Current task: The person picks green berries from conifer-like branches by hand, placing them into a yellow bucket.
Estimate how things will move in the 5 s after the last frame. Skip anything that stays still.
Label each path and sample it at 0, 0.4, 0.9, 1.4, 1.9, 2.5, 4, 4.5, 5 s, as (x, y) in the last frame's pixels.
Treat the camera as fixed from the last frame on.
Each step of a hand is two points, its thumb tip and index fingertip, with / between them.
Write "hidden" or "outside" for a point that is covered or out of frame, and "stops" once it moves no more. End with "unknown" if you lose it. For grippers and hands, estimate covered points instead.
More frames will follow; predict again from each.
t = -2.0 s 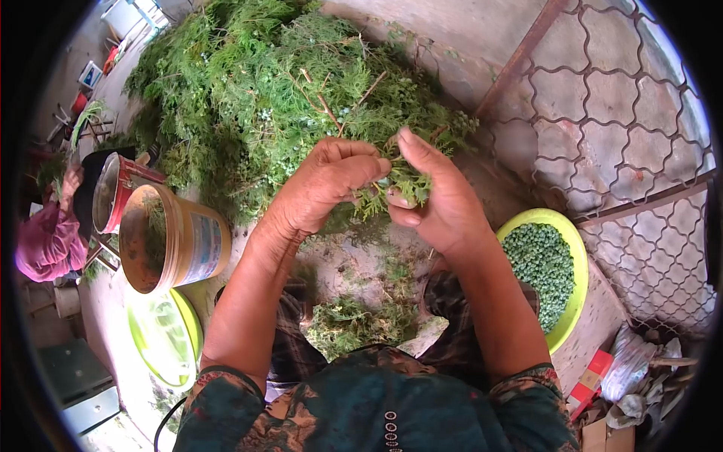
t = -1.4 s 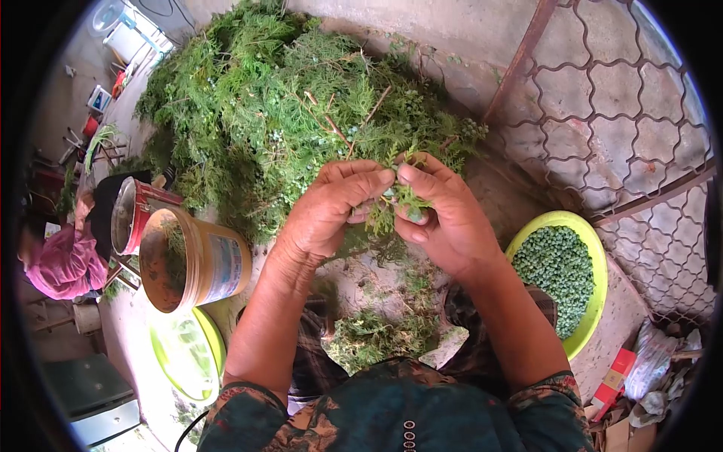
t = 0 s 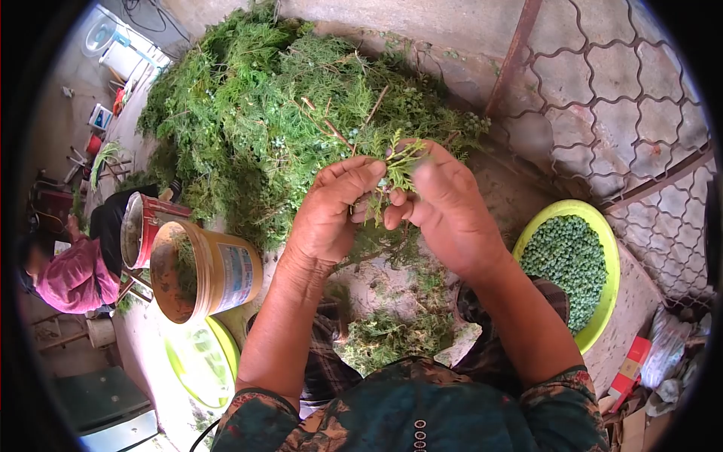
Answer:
conifer branch with green berries: (386, 209) (380, 214) (372, 197) (388, 199) (372, 196) (362, 199) (349, 207) (353, 156) (365, 137)
left hand: (378, 169)/(388, 175) (364, 173)/(373, 178) (327, 141)/(335, 150) (372, 154)/(372, 167) (376, 163)/(379, 180) (328, 144)/(340, 166) (273, 143)/(285, 139) (212, 153)/(223, 150) (228, 167)/(211, 157)
right hand: (423, 160)/(398, 151) (390, 185)/(384, 191) (593, 141)/(577, 142) (545, 210)/(548, 202) (389, 179)/(394, 169) (396, 183)/(388, 181) (400, 214)/(401, 216) (418, 165)/(425, 170) (400, 162)/(418, 162)

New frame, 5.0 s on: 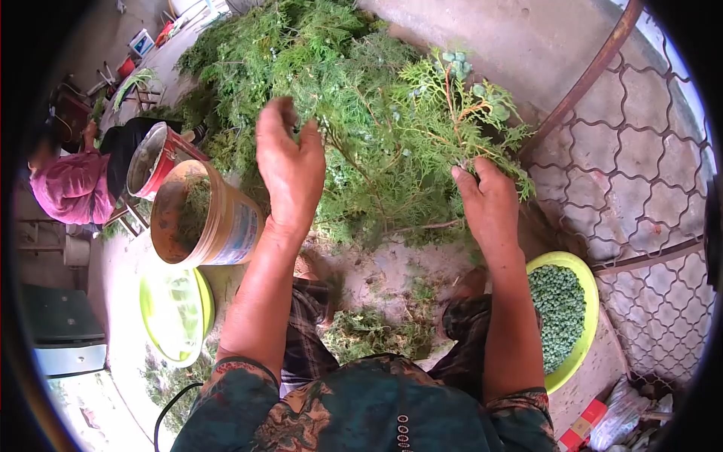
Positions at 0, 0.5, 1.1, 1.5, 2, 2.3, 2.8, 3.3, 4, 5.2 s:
conifer branch with green berries: (435, 141) (439, 144) (477, 131) (443, 142) (464, 159) (437, 190) (454, 223) (453, 231) (435, 210) (431, 202)
handful of green berries: hidden hidden hidden hidden hidden hidden hidden hidden (467, 183) (560, 173)
left hand: (309, 120)/(295, 104) (412, 164)/(408, 143) (434, 144)/(435, 131) (604, 308)/(637, 272) (464, 141)/(460, 118) (436, 127)/(437, 126) (461, 167)/(464, 164) (468, 170)/(465, 174) (459, 169)/(457, 171) (436, 148)/(439, 146)
right hand: (458, 172)/(472, 176) (464, 176)/(477, 180) (481, 170)/(494, 181) (462, 176)/(473, 179) (441, 199)/(449, 191) (450, 230)/(456, 237) (454, 168)/(479, 144) (475, 162)/(469, 164) (482, 155)/(467, 161) (572, 158)/(562, 163)

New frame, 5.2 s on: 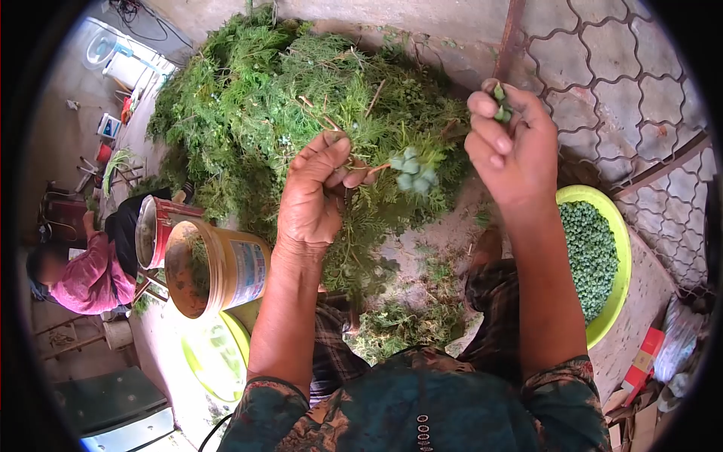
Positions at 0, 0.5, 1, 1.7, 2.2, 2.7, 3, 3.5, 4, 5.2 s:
conifer branch with green berries: (361, 198) (364, 192) (376, 210) (370, 200) (372, 175) (382, 174) (365, 183) (371, 192) (367, 195) (306, 201)
handful of green berries: (500, 105) (443, 171) (425, 179) (549, 135) hidden hidden hidden hidden hidden hidden
left hand: (343, 140)/(348, 137) (314, 135)/(315, 142) (382, 151)/(393, 157) (371, 160)/(372, 159) (387, 165)/(388, 162) (393, 198)/(397, 172) (347, 163)/(347, 150) (363, 156)/(369, 154) (362, 162)/(366, 163) (251, 140)/(259, 148)
right hand: (509, 81)/(499, 92) (439, 128)/(424, 146) (415, 139)/(410, 156) (551, 113)/(546, 119) (578, 221)/(580, 216) (423, 156)/(417, 168) (493, 190)/(491, 199) (541, 222)/(544, 212) (428, 185)/(439, 185) (441, 297)/(435, 289)

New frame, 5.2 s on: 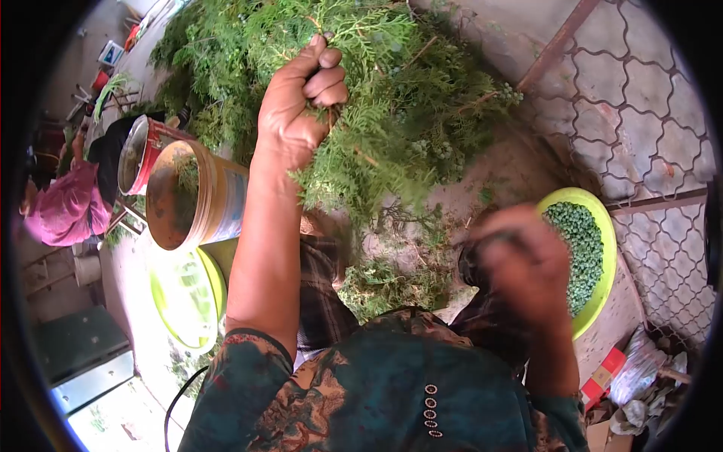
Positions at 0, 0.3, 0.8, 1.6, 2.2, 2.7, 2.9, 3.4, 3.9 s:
conifer branch with green berries: (356, 119) (376, 108) (397, 120) (436, 128) (414, 131) (432, 143) (426, 150) (416, 138) (419, 141)
left hand: (313, 39)/(320, 50) (332, 41)/(339, 54) (357, 54)/(376, 56) (470, 121)/(461, 129) (438, 113)/(422, 110) (466, 120)/(449, 128) (464, 130)/(442, 133) (440, 107)/(423, 102) (450, 115)/(434, 126)
right hand: (494, 244)/(492, 235) (575, 201)/(577, 185) (449, 102)/(466, 59) (504, 95)/(500, 100) (631, 215)/(630, 208) (475, 121)/(471, 120) (471, 129)/(465, 131) (508, 114)/(497, 116) (460, 137)/(460, 139)

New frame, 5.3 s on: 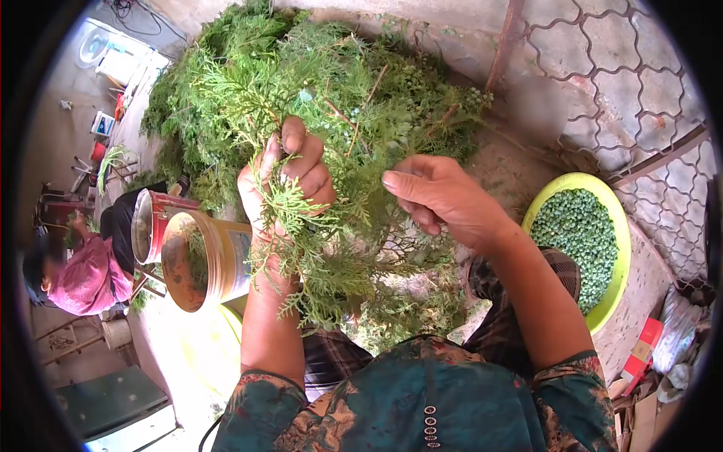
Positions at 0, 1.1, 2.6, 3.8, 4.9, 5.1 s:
conifer branch with green berries: (316, 198) (289, 201) (411, 212) (394, 227) (405, 226) (401, 226)
left hand: (266, 137)/(286, 146) (236, 145)/(244, 127) (420, 189)/(407, 194) (352, 141)/(350, 164) (378, 138)/(382, 164) (382, 152)/(382, 177)
right hand: (390, 176)/(399, 193) (452, 102)/(435, 128) (409, 124)/(422, 150) (644, 165)/(641, 163) (505, 93)/(493, 109) (443, 110)/(429, 131)

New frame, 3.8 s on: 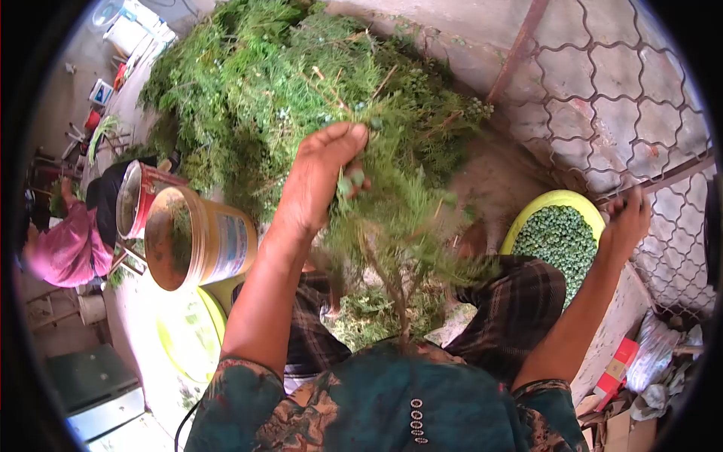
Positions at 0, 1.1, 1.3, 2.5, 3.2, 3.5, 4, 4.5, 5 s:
conifer branch with green berries: (395, 215) (408, 214) (406, 213) (368, 173) (373, 156) (382, 159) (384, 162) (402, 157) (400, 133)
left hand: (366, 127)/(360, 149) (393, 127)/(393, 152) (396, 140)/(393, 164) (346, 111)/(356, 120) (318, 109)/(319, 114) (318, 101)/(320, 109) (318, 104)/(346, 119) (398, 187)/(373, 184) (404, 151)/(392, 144)
right hand: (634, 186)/(630, 185) (513, 104)/(499, 117) (458, 110)/(440, 128) (376, 185)/(380, 160) (559, 118)/(534, 122) (618, 234)/(621, 230) (429, 177)/(449, 158) (394, 197)/(384, 166) (403, 187)/(404, 150)

